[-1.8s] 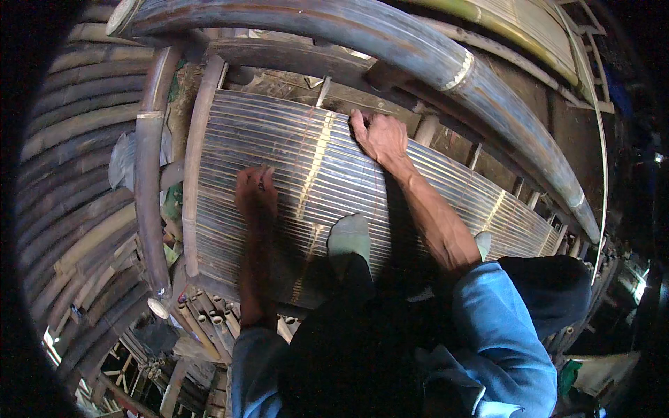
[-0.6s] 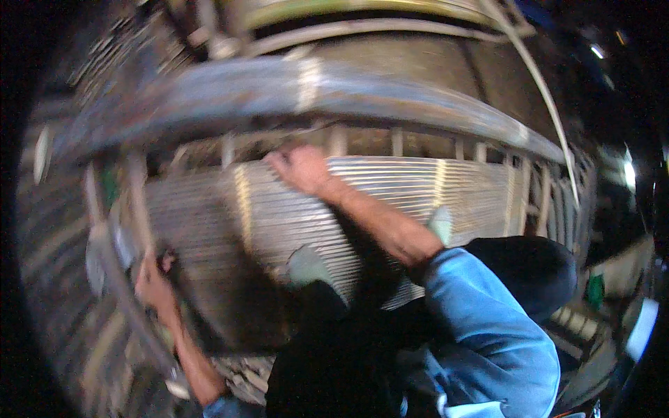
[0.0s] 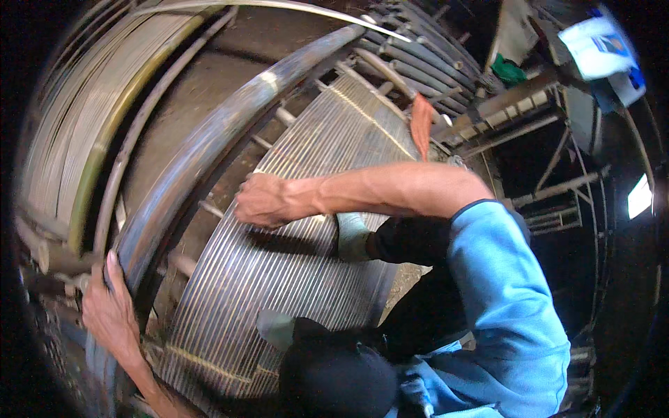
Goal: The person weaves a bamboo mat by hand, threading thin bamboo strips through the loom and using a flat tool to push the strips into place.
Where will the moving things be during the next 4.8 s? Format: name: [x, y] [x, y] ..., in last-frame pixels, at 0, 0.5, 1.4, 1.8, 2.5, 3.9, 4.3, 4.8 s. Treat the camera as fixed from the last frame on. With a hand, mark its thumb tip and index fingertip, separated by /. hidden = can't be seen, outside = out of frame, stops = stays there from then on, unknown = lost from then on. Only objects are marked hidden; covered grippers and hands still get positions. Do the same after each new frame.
thin orange twine: hidden hidden hidden hidden [337, 99] [326, 86] [311, 100] [349, 86]
left hand: [111, 257]/[99, 263] [101, 262]/[92, 271] [120, 181]/[113, 188] [153, 176]/[146, 145] [345, 103]/[349, 91] [304, 106]/[296, 109] [308, 104]/[301, 107] [310, 103]/[306, 108]
right hand: [253, 217]/[258, 210] [358, 165]/[363, 158] [331, 86]/[333, 82] [326, 87]/[328, 91] [337, 102]/[339, 104] [332, 82]/[330, 87] [322, 94]/[317, 98] [368, 85]/[363, 87]

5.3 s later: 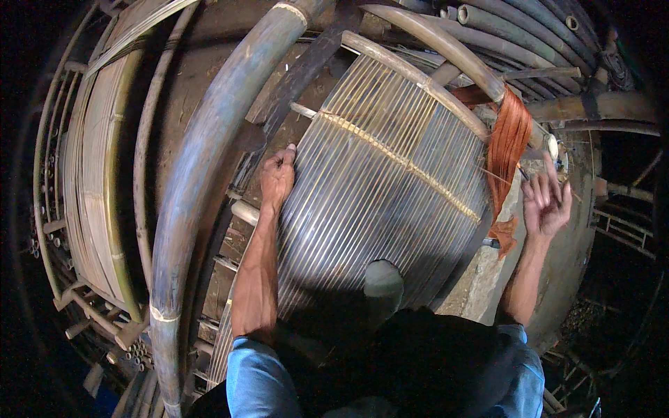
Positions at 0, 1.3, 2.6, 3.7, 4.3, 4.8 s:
long thin bamboo strip: hidden hidden hidden outside [201, 41] [96, 211]
thin orange twine: [486, 172] [332, 125] [338, 124] hidden hidden hidden
left hand: [291, 147]/[290, 155] [311, 127]/[317, 131] [318, 129]/[314, 134] [177, 307]/[151, 285] [172, 303]/[150, 280] [109, 337]/[78, 348]
right hand: [574, 179]/[558, 183] [341, 136]/[347, 128] [365, 123]/[364, 144] outside [361, 60]/[368, 50] [296, 163]/[297, 141]

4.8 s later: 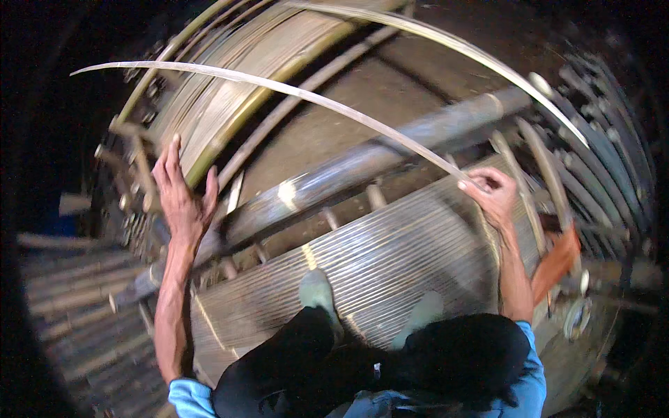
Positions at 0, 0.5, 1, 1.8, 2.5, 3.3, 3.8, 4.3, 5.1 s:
long thin bamboo strip: [298, 93] [265, 221] [288, 269] [298, 266] [298, 266] [347, 224] [335, 234] stops
left hand: [207, 169]/[175, 136] [183, 241]/[175, 232] [231, 288]/[223, 289] [250, 284]/[240, 279] [245, 287]/[235, 282] [260, 264]/[258, 260] [243, 276]/[240, 270] [263, 266]/[258, 258] [267, 259]/[261, 257]
right hand: [462, 185]/[468, 174] [434, 197]/[436, 183] [445, 196]/[455, 191] [475, 192]/[489, 188] [466, 192]/[482, 187] [450, 175]/[465, 158] [450, 170]/[462, 157] [450, 176]/[462, 162] [455, 168]/[466, 161]

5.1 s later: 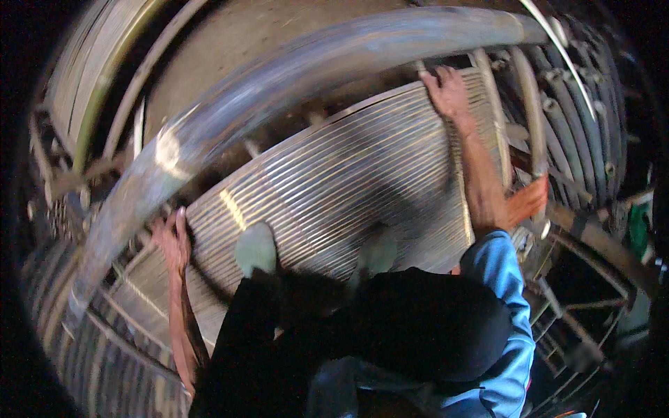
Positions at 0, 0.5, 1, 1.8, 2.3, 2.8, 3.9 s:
long thin bamboo strip: [254, 162] [269, 153] stops
thin orange twine: hidden [438, 102] [437, 105] [414, 70] [414, 76] [392, 79] [504, 192]
left hand: [182, 214]/[175, 211] [224, 219]/[230, 200] [457, 149]/[451, 122] [387, 83]/[372, 88] [397, 83]/[387, 84] [392, 85]/[385, 83] [400, 68]/[393, 74]
right hand: [422, 76]/[435, 68] [438, 104]/[442, 107] [442, 116]/[433, 110] [424, 71]/[418, 64] [420, 73]/[417, 68] [408, 74]/[406, 73] [558, 233]/[546, 240]

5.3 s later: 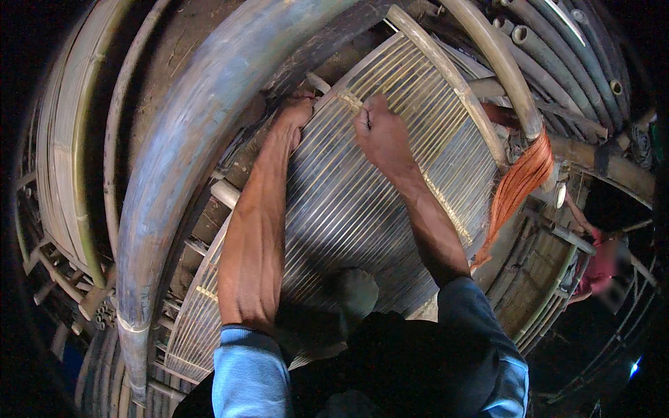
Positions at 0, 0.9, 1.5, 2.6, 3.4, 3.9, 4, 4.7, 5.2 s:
thin orange twine: [353, 103] [354, 113] [351, 91] [346, 117] hidden hidden hidden hidden hidden
thin orange twine: hidden hidden hidden hidden hidden [221, 264] [216, 263] [185, 313] [177, 388]
left hand: [308, 100]/[315, 103] [316, 101]/[321, 109] [317, 103]/[321, 95] [324, 104]/[311, 103] [258, 202]/[238, 199] [219, 264]/[217, 266] [218, 262]/[217, 264] [177, 337]/[178, 334] outside
right hand: [357, 114]/[368, 112] [365, 124]/[377, 144] [416, 74]/[380, 77] [371, 155]/[368, 165] [359, 313]/[362, 290] [212, 268]/[216, 245] [211, 244]/[216, 221] [214, 236]/[225, 219] [221, 312]/[186, 291]

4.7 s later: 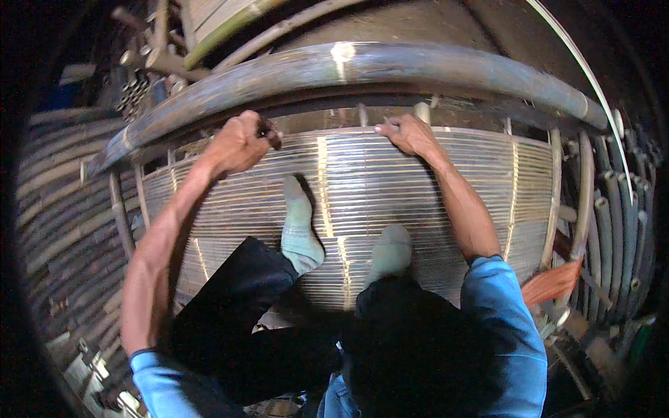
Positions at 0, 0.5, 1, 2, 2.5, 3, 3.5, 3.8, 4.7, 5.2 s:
thin orange twine: [308, 133] [199, 167] [318, 128] [365, 136] [324, 158] [303, 173] [271, 212] [265, 241] hidden hidden
left hand: [273, 137]/[262, 141] [102, 194]/[98, 193] [268, 125]/[263, 121] [360, 153]/[357, 149] [273, 215]/[270, 233] [196, 223]/[208, 258] [188, 232]/[198, 269] [204, 236]/[208, 263] [258, 158]/[256, 154] [252, 158]/[255, 152]
right hand: [377, 127]/[384, 130] [338, 166]/[331, 123] [399, 114]/[406, 117] [380, 131]/[380, 130] [357, 106]/[371, 124] [359, 112]/[376, 130] [313, 186]/[337, 180] [334, 217]/[348, 209] [287, 141]/[304, 142] [283, 137]/[300, 141]

